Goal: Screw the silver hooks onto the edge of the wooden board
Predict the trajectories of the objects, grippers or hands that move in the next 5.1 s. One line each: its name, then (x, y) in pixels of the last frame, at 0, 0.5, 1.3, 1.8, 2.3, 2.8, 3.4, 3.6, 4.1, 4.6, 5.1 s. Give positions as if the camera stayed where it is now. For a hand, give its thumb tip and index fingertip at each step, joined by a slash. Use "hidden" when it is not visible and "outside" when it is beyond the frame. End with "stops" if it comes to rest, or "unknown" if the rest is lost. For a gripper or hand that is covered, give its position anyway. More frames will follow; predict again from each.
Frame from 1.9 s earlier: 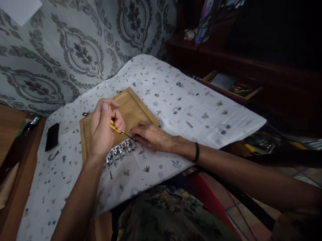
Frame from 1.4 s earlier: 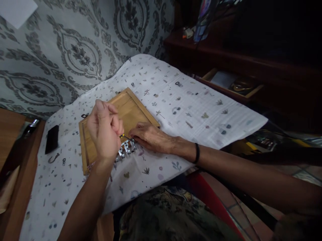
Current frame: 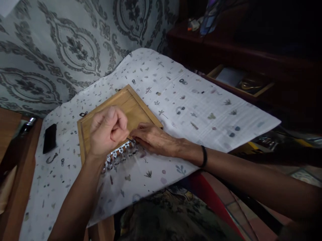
yellow and black screwdriver: (121, 141) (120, 137) (128, 140) (115, 139) (122, 138) (127, 140) (115, 136) (122, 141) (121, 141) (120, 141) (109, 121)
left hand: (117, 104)/(123, 130) (110, 97)/(120, 118) (117, 106)/(121, 132) (87, 94)/(102, 123) (102, 101)/(114, 124) (109, 106)/(120, 129) (109, 101)/(114, 113) (111, 103)/(116, 118) (115, 104)/(119, 121) (108, 102)/(119, 122) (101, 99)/(117, 124)

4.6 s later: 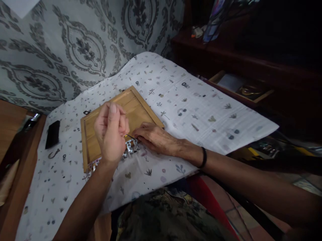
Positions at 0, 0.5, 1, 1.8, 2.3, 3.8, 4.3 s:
yellow and black screwdriver: (126, 135) (117, 117) (133, 123) (116, 142) (101, 142) hidden hidden
left hand: (118, 98)/(125, 118) (111, 96)/(123, 120) (121, 100)/(126, 128) (120, 106)/(124, 123) (92, 88)/(108, 119) (84, 93)/(100, 122) (111, 99)/(118, 123)
right hand: (137, 136)/(134, 140) (138, 135)/(136, 141) (141, 136)/(136, 140) (139, 137)/(134, 138) (140, 136)/(132, 139) (144, 138)/(142, 149) (148, 138)/(144, 149)

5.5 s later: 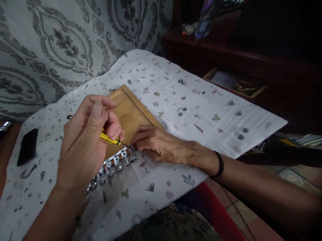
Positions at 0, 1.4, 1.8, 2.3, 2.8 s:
yellow and black screwdriver: (111, 139) (118, 141) (115, 133) (89, 144) (19, 198)
left hand: (102, 95)/(116, 108) (99, 92)/(116, 121) (114, 92)/(121, 124) unknown
right hand: (140, 149)/(144, 158) (139, 151)/(146, 160) (137, 153)/(150, 158) (146, 146)/(144, 157) (138, 137)/(130, 140)

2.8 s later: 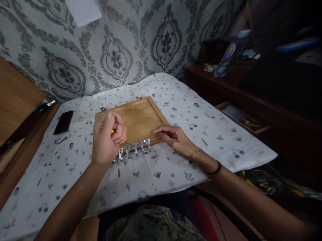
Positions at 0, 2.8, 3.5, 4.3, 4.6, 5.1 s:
yellow and black screwdriver: (115, 133) (148, 118) (163, 153) (180, 148) (174, 142) (169, 142)
silver metal hook: (61, 141) (61, 141) (144, 141) (163, 145) (160, 141) (157, 140)
left hand: (116, 109)/(121, 126) (67, 141)/(66, 141) (154, 149)/(149, 152) (146, 139)/(149, 142) (146, 136)/(150, 139) (142, 140)/(154, 144)
right hand: (158, 134)/(151, 135) (138, 117)/(143, 124) (142, 155)/(149, 155) (163, 152)/(168, 156) (160, 147)/(165, 150) (157, 148)/(161, 149)

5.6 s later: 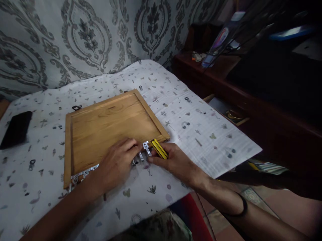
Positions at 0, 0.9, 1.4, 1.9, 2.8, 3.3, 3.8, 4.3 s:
yellow and black screwdriver: (159, 149) (162, 158) (197, 128) (179, 127) (180, 128) (181, 128) (175, 130) (174, 133)
left hand: (127, 152)/(142, 150) (134, 156)/(144, 146) (131, 159)/(144, 146) (131, 158)/(145, 147) (133, 157)/(145, 146) (133, 154)/(145, 146) (136, 154)/(145, 146) (137, 157)/(145, 146)
right hand: (148, 158)/(153, 158) (154, 158)/(163, 168) (193, 125)/(176, 132) (173, 128)/(163, 133) unknown

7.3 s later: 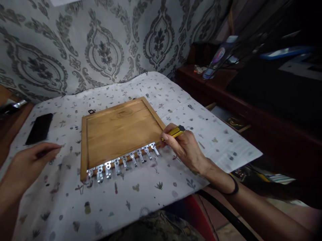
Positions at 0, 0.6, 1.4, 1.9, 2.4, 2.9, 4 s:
right hand: (159, 134)/(162, 142) (162, 133)/(163, 143) (164, 134)/(164, 143) (163, 134)/(164, 143) (166, 135)/(165, 144) (167, 135)/(166, 144) (167, 138)/(167, 146)

